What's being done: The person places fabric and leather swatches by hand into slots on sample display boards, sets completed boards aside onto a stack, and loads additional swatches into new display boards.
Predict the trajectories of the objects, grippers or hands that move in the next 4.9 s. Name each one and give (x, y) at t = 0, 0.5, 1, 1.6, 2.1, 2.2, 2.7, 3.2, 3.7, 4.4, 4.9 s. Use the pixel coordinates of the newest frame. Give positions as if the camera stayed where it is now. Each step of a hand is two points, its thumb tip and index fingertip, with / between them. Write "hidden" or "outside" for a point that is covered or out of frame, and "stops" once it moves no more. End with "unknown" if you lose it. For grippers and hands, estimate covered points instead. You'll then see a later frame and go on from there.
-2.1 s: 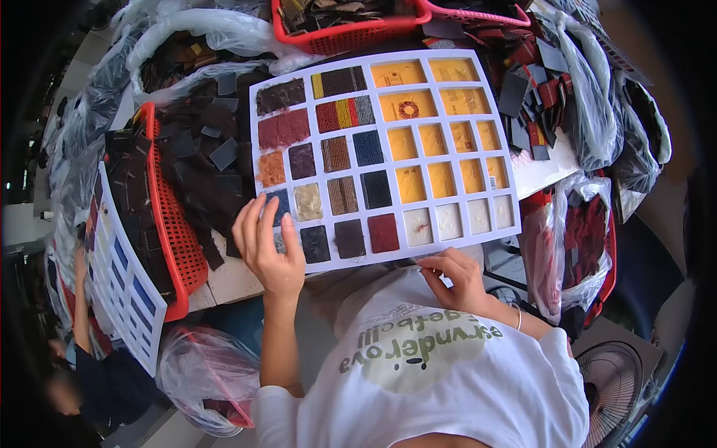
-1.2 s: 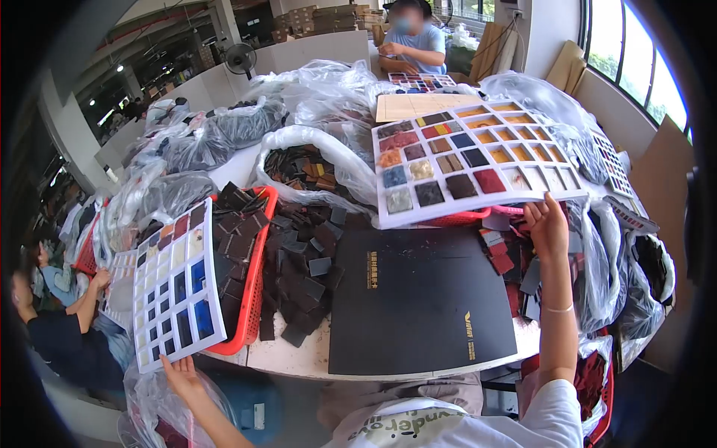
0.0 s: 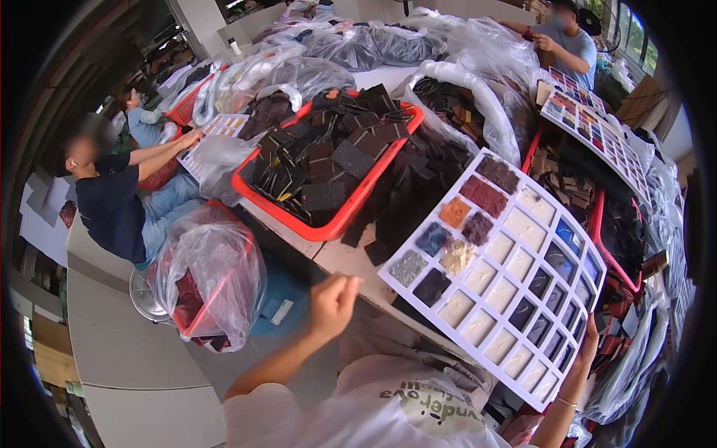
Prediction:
white sample board with blue and black slots: (502, 274) (505, 314) (494, 312) stops
brown swatch with yellow stripe: hidden hidden (400, 211) (513, 241) (521, 244) stops
large red textured swatch: hidden hidden hidden hidden (604, 349) (587, 329) (515, 270) (512, 272) stops
left hand: (357, 278)/(358, 281) (319, 202)/(314, 189) (395, 202)/(385, 197) (504, 227)/(500, 220) (517, 234)/(516, 225) (516, 238)/(516, 227) (501, 244)/(506, 234) (498, 267)/(508, 256) (503, 269)/(506, 261) (510, 236)/(509, 230) (474, 137)/(463, 127)
right hand: (591, 313)/(580, 303) (579, 329)/(583, 322) (585, 400)/(586, 398) (588, 386)/(593, 381) (611, 366)/(612, 357) (601, 340)/(599, 332) (537, 273)/(529, 271) (531, 277)/(527, 271) (519, 291)/(525, 275) (519, 283)/(517, 262) (611, 316)/(618, 307)

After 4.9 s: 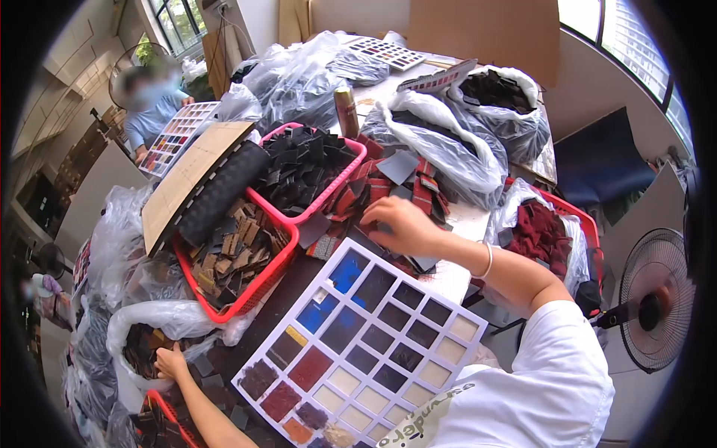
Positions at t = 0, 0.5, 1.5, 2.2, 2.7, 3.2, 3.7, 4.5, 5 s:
small rust-brown swatch: hidden (167, 354) (329, 400) stops
tan woven swatch: hidden hidden hidden hidden hidden (204, 283) (323, 407) (357, 417) (358, 416)
black stitched swatch: hidden hidden hidden hidden hidden hidden (355, 351) (373, 399) (373, 397)
left hand: (176, 345)/(167, 353) (163, 355)/(159, 353) (334, 412)/(319, 402) (337, 407)/(325, 397) (229, 292)/(221, 295) (229, 292)/(221, 297) (308, 405)/(304, 398) (363, 431)/(357, 427) (259, 425)/(243, 416)
right hand: (377, 236)/(369, 223) (476, 148)/(478, 146) (342, 375)/(335, 373) (353, 382)/(341, 380) (324, 242)/(321, 237) (321, 153)/(315, 151) (352, 348)/(337, 337) (382, 404)/(361, 403) (463, 282)/(458, 272)

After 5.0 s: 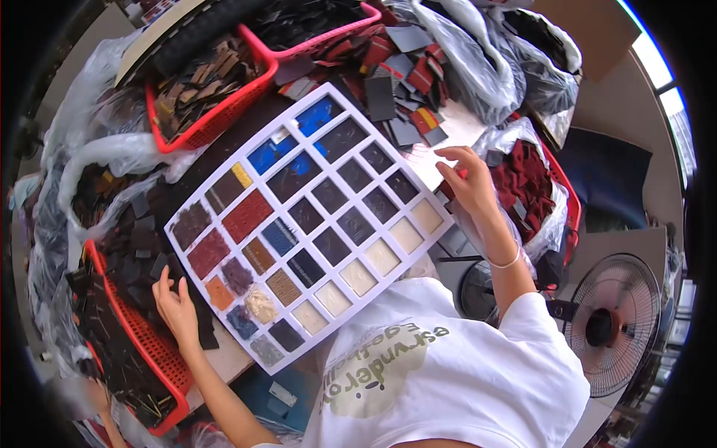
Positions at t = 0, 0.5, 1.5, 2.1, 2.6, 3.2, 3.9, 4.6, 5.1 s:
white sample board with blue and black slots: (305, 226) (305, 226) (305, 226) (305, 226) (304, 219) (221, 35) (182, 10) stops
left hand: (178, 280)/(165, 267) (173, 275)/(161, 266) (321, 336)/(307, 321) (319, 328)/(311, 319) (310, 344)/(301, 343) (246, 341)/(232, 338) (249, 307)/(232, 305) (250, 316)/(242, 315) (179, 339)/(176, 338)
right hand: (442, 169)/(440, 157) (505, 205)/(511, 190) (331, 299)/(316, 291) (346, 310)/(328, 303) (393, 273)/(379, 273) (303, 27)/(289, 27) (189, 184)/(184, 188) (228, 259)/(224, 261) (233, 242)/(230, 243)

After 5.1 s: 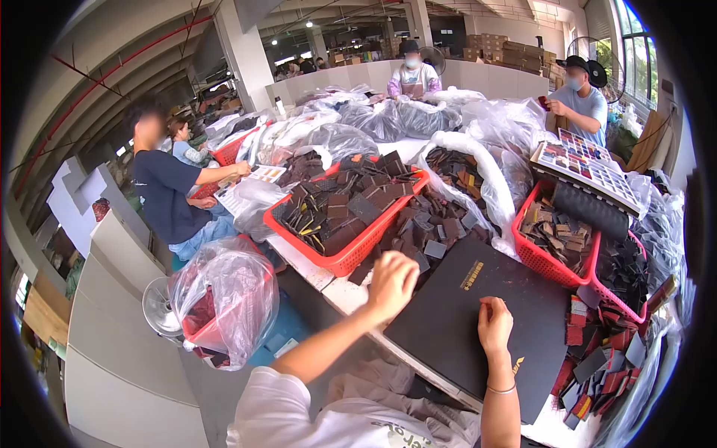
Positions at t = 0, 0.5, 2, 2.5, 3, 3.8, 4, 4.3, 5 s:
white sample board with yellow slots: (251, 188) (251, 188) (251, 188) (251, 188) (251, 188) (327, 188) (346, 191) (352, 194) (483, 275)
large dark brown stitched swatch: hidden (367, 207) (493, 332) (534, 303) (522, 297) (518, 308) (520, 304) (519, 308) (450, 302)
red, yellow and grey striped swatch: hidden hidden (585, 407) (589, 341) (547, 300) (322, 225) (404, 201) (369, 210) (589, 319)
left hand: (415, 270)/(414, 267) (356, 199)/(352, 194) (476, 319)/(476, 311) (527, 288)/(528, 286) (525, 299)/(523, 295) (523, 296)/(520, 291) (522, 295)/(520, 291) (524, 295)/(521, 291) (491, 290)/(492, 290)
right hand: (486, 305)/(485, 303) (483, 307)/(481, 305) (579, 406)/(598, 413) (592, 339)/(594, 335) (551, 300)/(554, 298) (333, 217)/(335, 217) (408, 199)/(408, 202) (380, 204)/(379, 204) (597, 313)/(591, 302)

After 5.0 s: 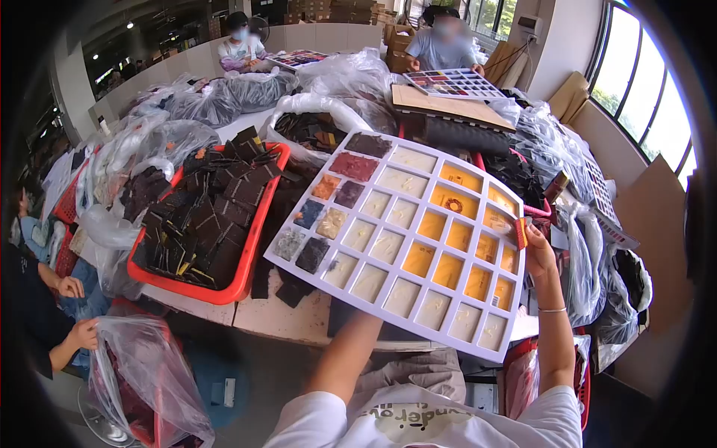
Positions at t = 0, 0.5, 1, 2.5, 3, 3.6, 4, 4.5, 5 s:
white sample board with yellow slots: (406, 233) (429, 288) (422, 298) stops
large dark brown stitched swatch: (380, 274) (314, 298) (388, 230) (419, 232) stops
red, yellow and grey striped swatch: (521, 233) (504, 264) (502, 252) (414, 255) (417, 254) (415, 260) (420, 256) stops
small rust-brown swatch: hidden hidden hidden hidden hidden hidden hidden (321, 185) (395, 238)
left hand: (410, 243)/(408, 241) (303, 281)/(300, 276) (375, 216)/(373, 215) (395, 246)/(398, 239) (407, 254)/(409, 247) (344, 149)/(341, 147) (344, 140)/(342, 135) (324, 177)/(317, 173) (395, 229)/(391, 226)
right hand: (527, 226)/(516, 219) (513, 253)/(509, 253) (516, 243)/(515, 234) (429, 250)/(431, 241) (436, 260)/(435, 255) (441, 272)/(441, 273) (524, 214)/(524, 211) (593, 251)/(595, 251) (601, 260)/(603, 256)

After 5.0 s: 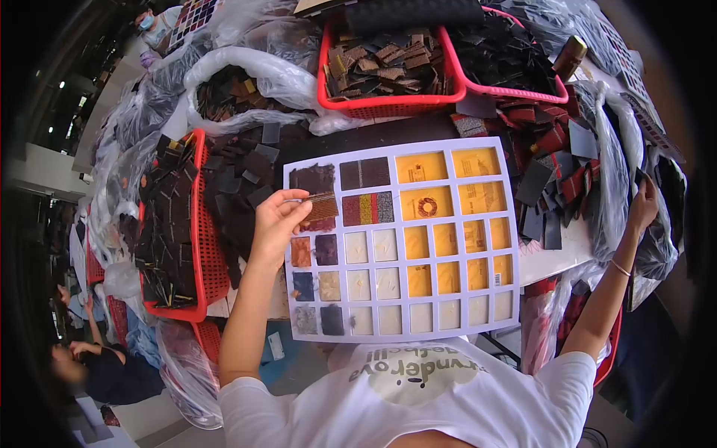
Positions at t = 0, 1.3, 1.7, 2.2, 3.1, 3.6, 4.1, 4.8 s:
small rust-brown swatch: (319, 207) (358, 247) stops
small navy swatch: (642, 178) (385, 245) stops
tan woven swatch: hidden hidden hidden hidden (367, 274) (367, 273) (371, 273) (339, 268)
black stitched swatch: hidden hidden hidden hidden (396, 276) (398, 274) (400, 270) (366, 265)
left hand: (308, 204)/(307, 197) (349, 264)/(354, 251) (346, 159)/(344, 151) (385, 55)/(376, 45) (347, 290)/(341, 288) (350, 298)/(351, 285) (352, 294)/(351, 287) (252, 192)/(246, 181)
right hand: (643, 179)/(645, 173) (390, 264)/(383, 254) (476, 105)/(474, 100) (487, 63)/(489, 60) (390, 309)/(388, 305) (391, 317)/(389, 304) (388, 307)/(387, 299) (580, 311)/(583, 306)

